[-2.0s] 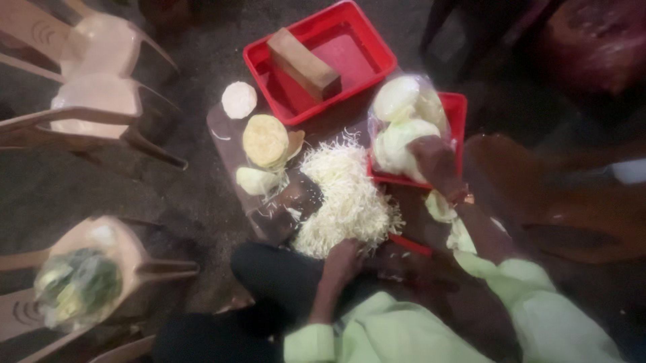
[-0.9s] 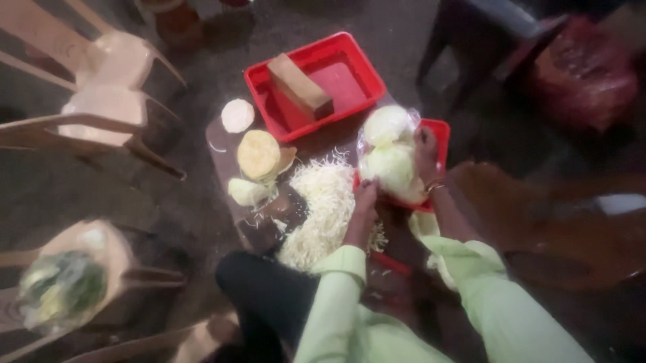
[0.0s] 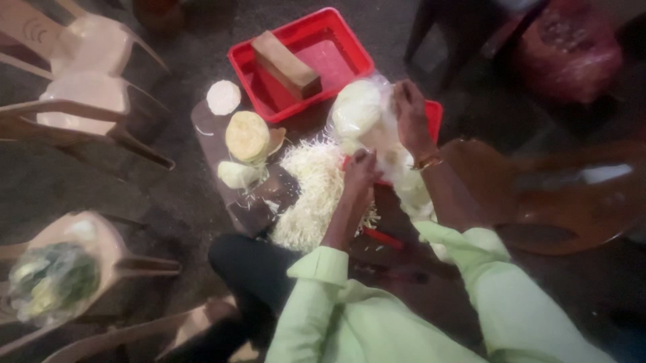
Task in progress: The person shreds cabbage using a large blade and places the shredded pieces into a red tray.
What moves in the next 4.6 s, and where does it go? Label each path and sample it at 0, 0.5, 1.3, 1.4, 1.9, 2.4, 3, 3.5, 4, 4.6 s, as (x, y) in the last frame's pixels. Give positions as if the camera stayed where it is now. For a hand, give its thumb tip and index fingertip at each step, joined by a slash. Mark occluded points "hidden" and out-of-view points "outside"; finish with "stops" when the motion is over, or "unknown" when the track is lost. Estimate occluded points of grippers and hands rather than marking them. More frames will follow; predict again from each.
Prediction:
clear plastic bag of cabbage: (376, 131) (377, 145) (427, 251) (422, 254) (424, 265) (426, 261) (434, 257) (437, 260) (433, 262) (428, 256)
pale green cabbage half: (357, 109) (355, 117) (426, 170) (426, 170) (426, 170) (416, 172) (446, 180) (503, 228) (512, 208) (449, 205)
left hand: (376, 153)/(373, 156) (366, 182)/(362, 178) (411, 296)/(405, 295) (407, 301)/(402, 298) (393, 248)/(384, 228) (404, 274)/(400, 240) (399, 282)/(406, 250) (394, 261)/(396, 240) (391, 262)/(395, 239) (391, 245)/(393, 228)
right hand: (396, 86)/(395, 95) (410, 86)/(406, 95) (430, 243)/(426, 241) (419, 254)/(416, 254) (414, 247)/(419, 221) (404, 191)/(428, 147) (445, 183)/(453, 165) (485, 225)/(491, 210) (499, 216)/(510, 206) (424, 172)/(439, 160)

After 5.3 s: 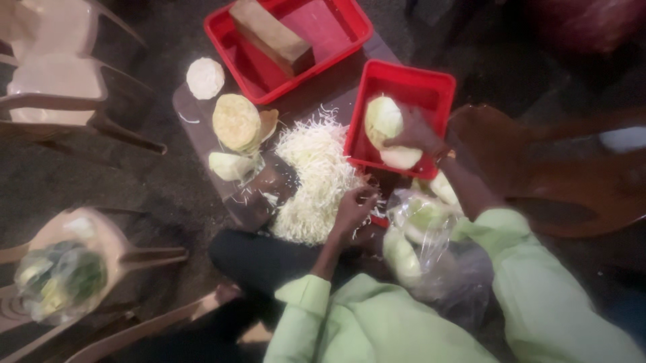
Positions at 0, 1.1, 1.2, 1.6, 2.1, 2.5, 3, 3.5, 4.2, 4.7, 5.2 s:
small red plastic tray: (401, 118) (401, 118) (401, 118) (401, 118) (411, 118) (398, 123) (210, 110) (89, 171) (63, 183) (60, 199) (56, 202)
stacked yellowish cabbage pieces: (390, 129) (540, 216) (525, 221) (507, 227) stops
dark rectangular block: (262, 193) (262, 193) (262, 193) (262, 193) (262, 193) (262, 193) (262, 193) (262, 193) (254, 204) (255, 200) (298, 108)
left hand: (375, 197)/(376, 190) (382, 204)/(382, 199) (381, 204)/(381, 198) (377, 200)/(376, 192) (384, 161)/(388, 167) (373, 145)/(365, 141) (188, 170)/(185, 168) (97, 239)/(89, 244) (85, 257)/(83, 268) (77, 262)/(80, 259) (80, 268)/(82, 268)
right hand: (384, 145)/(398, 99) (529, 205)/(532, 190) (523, 214)/(525, 201) (516, 226)/(519, 215) (489, 194)/(492, 179) (442, 174)/(447, 156) (289, 235)/(284, 200) (259, 206)/(268, 169) (242, 217)/(245, 174) (253, 236)/(209, 199) (294, 122)/(300, 93)

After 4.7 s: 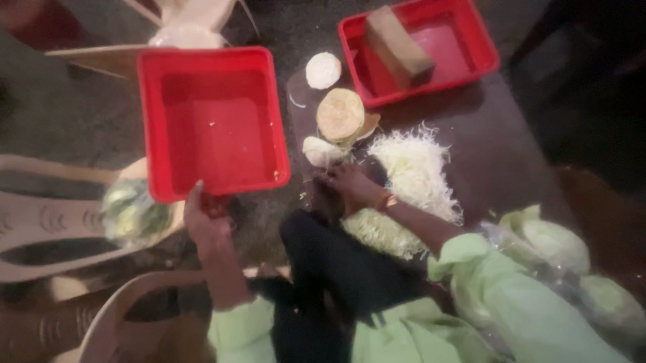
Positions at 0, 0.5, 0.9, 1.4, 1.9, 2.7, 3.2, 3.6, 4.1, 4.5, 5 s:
small red plastic tray: (213, 123) (207, 126) (222, 135) (231, 125) (229, 111) (212, 127) (218, 127) (214, 127) (211, 128) (224, 129) (219, 129)
dark rectangular block: (345, 186) (433, 112) (495, 128) (502, 132) (507, 131) stops
heap of shredded cabbage: (409, 190) (409, 190) (409, 190) (409, 190) (397, 187) (395, 188) (400, 182) stops
left hand: (198, 182)/(199, 180) (196, 188)/(195, 189) (194, 198)/(199, 201) (201, 192)/(207, 189) (202, 185)/(207, 186) (191, 192)/(192, 190) (195, 194)/(198, 192) (190, 193)/(197, 193) (184, 198)/(190, 192) (193, 197)/(197, 197) (189, 195)/(196, 195)
right hand: (338, 217)/(314, 169) (433, 122)/(447, 98) (478, 153)/(506, 96) (463, 142)/(484, 88) (395, 212)/(386, 171) (395, 200)/(393, 157) (363, 214)/(338, 212) (395, 170)/(376, 160) (413, 181)/(422, 149) (410, 232)/(428, 182) (437, 198)/(436, 160)

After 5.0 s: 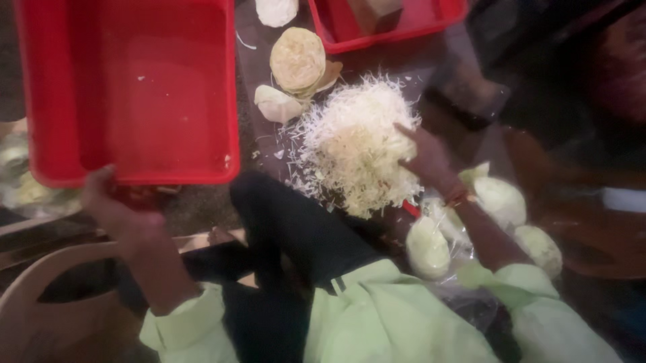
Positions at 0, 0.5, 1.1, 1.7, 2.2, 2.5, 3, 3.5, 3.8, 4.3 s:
small red plastic tray: (131, 81) (168, 92) (232, 122) (253, 130) (269, 139) (279, 135) (275, 129) (278, 129) (276, 127) (278, 135)
heap of shredded cabbage: (358, 146) (359, 147) (361, 145) (364, 145) (333, 134) (278, 154) (283, 148) (284, 146) (283, 143) (288, 147)
left hand: (104, 168)/(115, 168) (132, 164)/(131, 158) (203, 183)/(201, 180) (231, 186)/(228, 185) (247, 188)/(246, 184) (260, 188)/(254, 169) (251, 184)/(251, 175) (252, 182)/(251, 173) (249, 177)/(249, 175) (256, 181)/(254, 168)
right hand: (397, 163)/(398, 123) (381, 117)/(401, 96) (352, 171)/(351, 112) (370, 122)/(373, 92) (299, 128)/(289, 115) (288, 153)/(276, 121) (348, 122)/(363, 70) (345, 145)/(343, 96) (345, 135)/(345, 100) (363, 98)/(366, 85)

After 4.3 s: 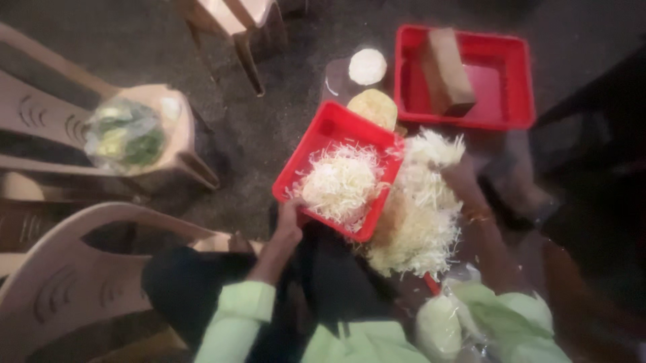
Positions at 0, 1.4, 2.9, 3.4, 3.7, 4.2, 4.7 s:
small red plastic tray: (339, 170) (330, 157) (333, 164) (336, 167) (339, 165) (339, 164) (335, 160)
heap of shredded cabbage: (340, 184) (331, 159) (333, 167) (328, 172) (332, 168) (339, 167) (336, 163)
left hand: (306, 203)/(306, 192) (294, 205)/(296, 200) (302, 206)/(302, 198) (305, 207)/(306, 195) (305, 207)/(305, 201) (301, 206)/(302, 206) (299, 203)/(300, 203)
right hand: (426, 165)/(431, 155) (381, 169)/(403, 142) (400, 159)/(415, 146) (326, 173)/(335, 149) (349, 166)/(349, 160) (420, 160)/(421, 151) (404, 246)/(432, 196)

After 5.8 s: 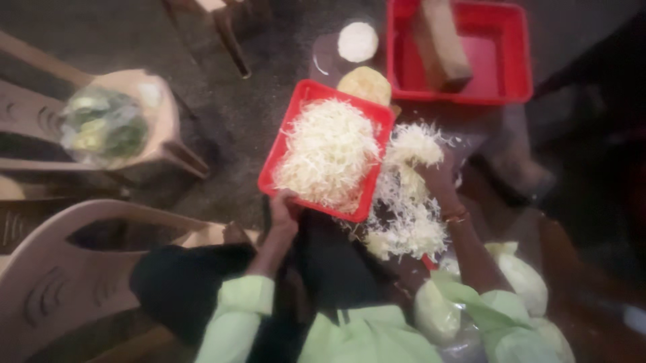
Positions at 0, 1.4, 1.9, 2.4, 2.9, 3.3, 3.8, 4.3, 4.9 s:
right hand: (410, 162)/(418, 146) (327, 153)/(329, 120) (439, 189)/(444, 184) (423, 250)/(448, 212) (410, 198)/(423, 172) (401, 227)/(405, 202) (374, 252)/(358, 238) (356, 208)/(351, 189) (336, 199)/(327, 184)

